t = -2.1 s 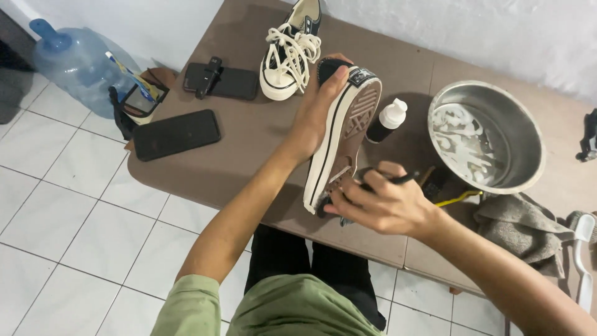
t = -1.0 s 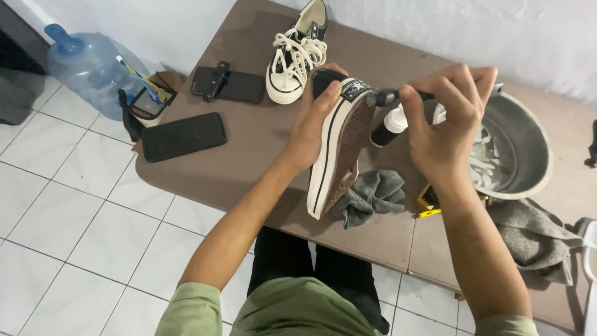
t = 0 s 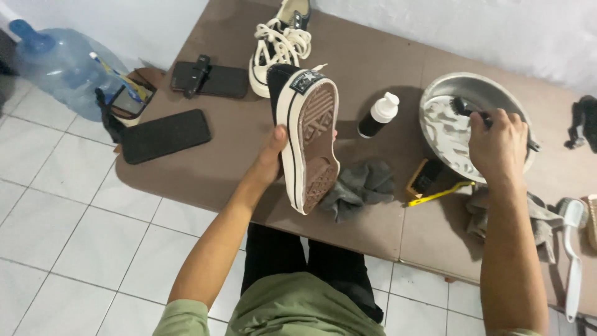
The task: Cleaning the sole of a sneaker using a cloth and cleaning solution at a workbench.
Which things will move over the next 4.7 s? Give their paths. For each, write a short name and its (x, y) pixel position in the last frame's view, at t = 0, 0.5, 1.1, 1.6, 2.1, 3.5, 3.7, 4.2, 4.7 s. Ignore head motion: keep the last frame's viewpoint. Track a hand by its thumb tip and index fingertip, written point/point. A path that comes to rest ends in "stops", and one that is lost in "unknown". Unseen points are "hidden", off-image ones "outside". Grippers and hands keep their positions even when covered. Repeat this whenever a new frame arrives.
black canvas sneaker with brown sole: (306, 138) (342, 151) (339, 163) (341, 171) (321, 143) (327, 145) (326, 147) (337, 155) (345, 154)
small black scrub brush: (487, 119) (507, 142) (411, 150) (441, 123) hidden (397, 164) (429, 130) (424, 163) (424, 39)
dark gray cloth: (360, 189) (360, 189) (360, 189) (360, 189) (360, 189) (377, 145) (393, 111) (394, 146) (402, 137)
left hand: (283, 130)/(312, 113) (334, 100)/(377, 129) (339, 115)/(371, 136) (336, 126)/(344, 125) (303, 101)/(345, 106) (305, 126)/(349, 131) (303, 129)/(342, 137) (317, 128)/(333, 162) (331, 139)/(347, 151)
right hand: (476, 115)/(487, 113) (516, 147)/(497, 142) (392, 155)/(387, 149) (414, 130)/(410, 122) (350, 215)/(365, 193) (387, 135)/(395, 129) (411, 101)/(422, 93) (405, 124)/(418, 119) (396, 33)/(413, 19)

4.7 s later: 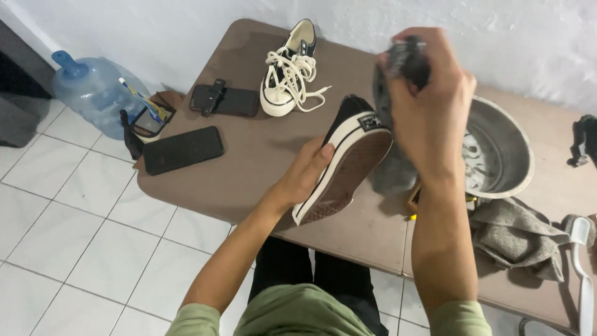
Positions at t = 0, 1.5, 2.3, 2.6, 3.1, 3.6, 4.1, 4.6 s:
black canvas sneaker with brown sole: (345, 161) (301, 144) (310, 150) (308, 140) (301, 155) (312, 154) (301, 153) (302, 149)
small black scrub brush: (409, 60) (313, 245) (331, 225) (303, 219) (400, 172) (466, 156) (477, 135) (453, 142)
dark gray cloth: (390, 140) (341, 216) (318, 203) (314, 196) (368, 200) stops
left hand: (331, 145)/(347, 158) (282, 120)/(302, 102) (278, 139)/(313, 124) (278, 131)/(306, 121) (275, 120)/(295, 101) (281, 126)/(304, 111) (283, 103)/(297, 75) (279, 99)/(300, 78)
right hand: (385, 56)/(397, 44) (301, 224)/(313, 227) (315, 192)/(326, 191) (292, 192)/(300, 197) (390, 182)/(403, 152) (468, 162)/(465, 158) (489, 145)/(485, 140) (450, 145)/(451, 137)

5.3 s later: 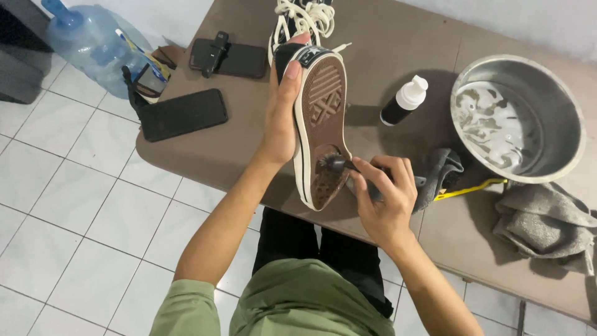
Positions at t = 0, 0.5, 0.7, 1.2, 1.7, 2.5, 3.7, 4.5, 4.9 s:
black canvas sneaker with brown sole: (318, 126) (321, 130) (315, 130) (330, 135) (351, 130) (345, 125) (340, 130) (347, 131) (353, 134)
small black scrub brush: (366, 171) (369, 160) (371, 160) (523, 123) (546, 117) (428, 114) (401, 137) (405, 129) (408, 134)
left hand: (293, 71)/(304, 37) (299, 73)/(310, 40) (287, 71)/(305, 41) (315, 77)/(347, 47) (354, 64)/(384, 47) (343, 70)/(369, 46) (335, 76)/(349, 47) (339, 73)/(347, 44) (354, 81)/(365, 50)
right hand: (357, 168)/(356, 161) (352, 157)/(356, 154) (357, 156)/(358, 153) (518, 126)/(522, 117) (525, 109)/(541, 105) (417, 107)/(426, 125) (379, 134)/(391, 132) (395, 118)/(397, 113) (398, 122)/(399, 117)

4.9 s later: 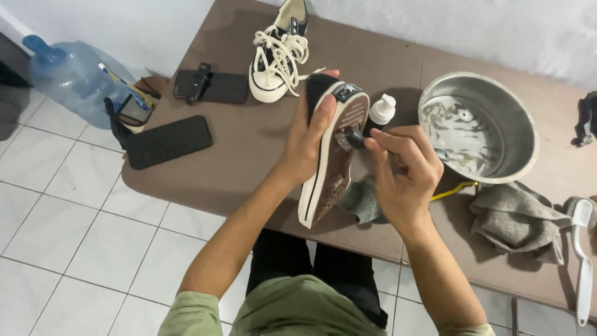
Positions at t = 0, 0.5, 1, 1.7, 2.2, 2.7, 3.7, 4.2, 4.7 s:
black canvas sneaker with brown sole: (332, 149) (331, 149) (313, 149) (317, 151) (329, 160) (329, 159) (333, 156) (341, 156) (343, 156)
small black scrub brush: (381, 147) (379, 144) (400, 158) (422, 185) (393, 152) (374, 179) (390, 168) (397, 175) (416, 164)
dark gray cloth: (361, 201) (361, 201) (361, 201) (383, 172) (358, 166) (343, 194) (356, 177) (361, 192) (371, 186)
left hand: (328, 103)/(336, 75) (320, 96)/(330, 71) (292, 98)/(310, 74) (300, 108)/(316, 82) (335, 132)/(322, 94) (329, 125)/(316, 90) (332, 123)/(327, 88) (340, 122)/(338, 86) (355, 127)/(342, 91)
right hand: (371, 137)/(371, 132) (372, 135)/(371, 133) (388, 166)/(397, 149) (411, 173)/(411, 155) (370, 134)/(377, 135) (358, 162)/(362, 167) (369, 141)/(372, 143) (367, 157)/(374, 160) (375, 152)/(378, 154)

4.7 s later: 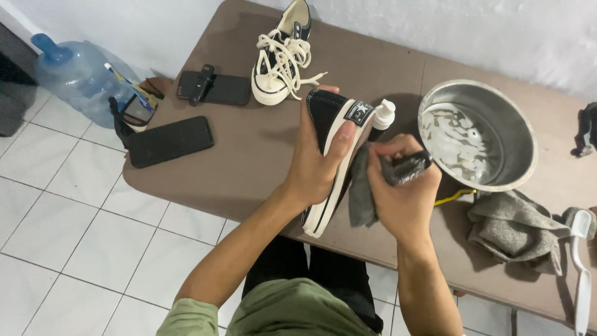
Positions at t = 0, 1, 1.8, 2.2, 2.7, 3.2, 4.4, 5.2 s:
black canvas sneaker with brown sole: (338, 157) (333, 155) (344, 157) (344, 162) (329, 158) (322, 156) (332, 152) (336, 157)
small black scrub brush: (410, 167) (410, 158) (442, 147) (441, 148) (395, 178) (373, 189) (384, 191) (403, 188)
dark gray cloth: (364, 187) (361, 195) (377, 183) (378, 192) (353, 184) (345, 193) (350, 189) (357, 200)
left hand: (350, 128)/(338, 93) (339, 121)/(330, 86) (357, 127)/(344, 91) (353, 133)/(345, 95) (326, 119)/(339, 89) (314, 117)/(329, 91) (335, 115)/(338, 85) (344, 124)/(339, 91)
right hand: (370, 154)/(373, 156) (359, 158)/(362, 158) (384, 143)/(386, 146) (379, 150)/(381, 151) (359, 153)/(362, 152) (344, 163)/(350, 164) (355, 155)/(354, 153) (362, 158)/(359, 162)

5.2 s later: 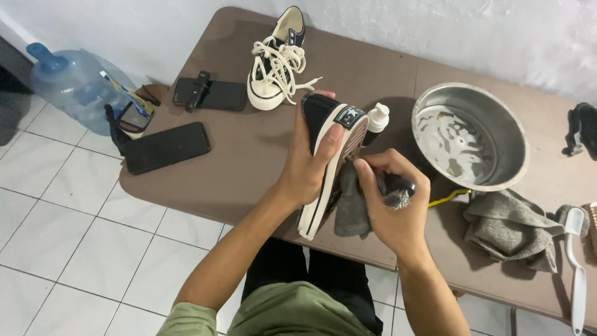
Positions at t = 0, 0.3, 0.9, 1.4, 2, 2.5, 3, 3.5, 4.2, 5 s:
black canvas sneaker with brown sole: (330, 161) (333, 159) (331, 159) (328, 161) (329, 162) (296, 159) (296, 157) (281, 155) (276, 143) (287, 138)
small black scrub brush: (396, 190) (401, 200) (419, 187) (427, 169) (407, 196) (371, 187) (388, 180) (399, 195) (370, 187) (334, 205)
dark gray cloth: (352, 203) (352, 201) (355, 210) (359, 197) (351, 214) (355, 211) (361, 207) (361, 207) (337, 206) (312, 217)
left hand: (338, 128)/(332, 95) (345, 130)/(338, 96) (338, 132)/(330, 96) (336, 136)/(326, 99) (329, 138)/(330, 100) (269, 111)/(305, 94) (267, 93)/(304, 88) (220, 100)/(260, 78) (242, 104)/(261, 74) (267, 113)/(275, 80)
right hand: (356, 161)/(353, 165) (353, 164)/(359, 164) (351, 171)/(357, 176) (358, 154)/(362, 159) (343, 180)/(352, 180) (372, 194)/(369, 178) (380, 185)/(383, 179) (387, 206)/(396, 188) (359, 193)/(362, 180) (328, 186)/(321, 180)

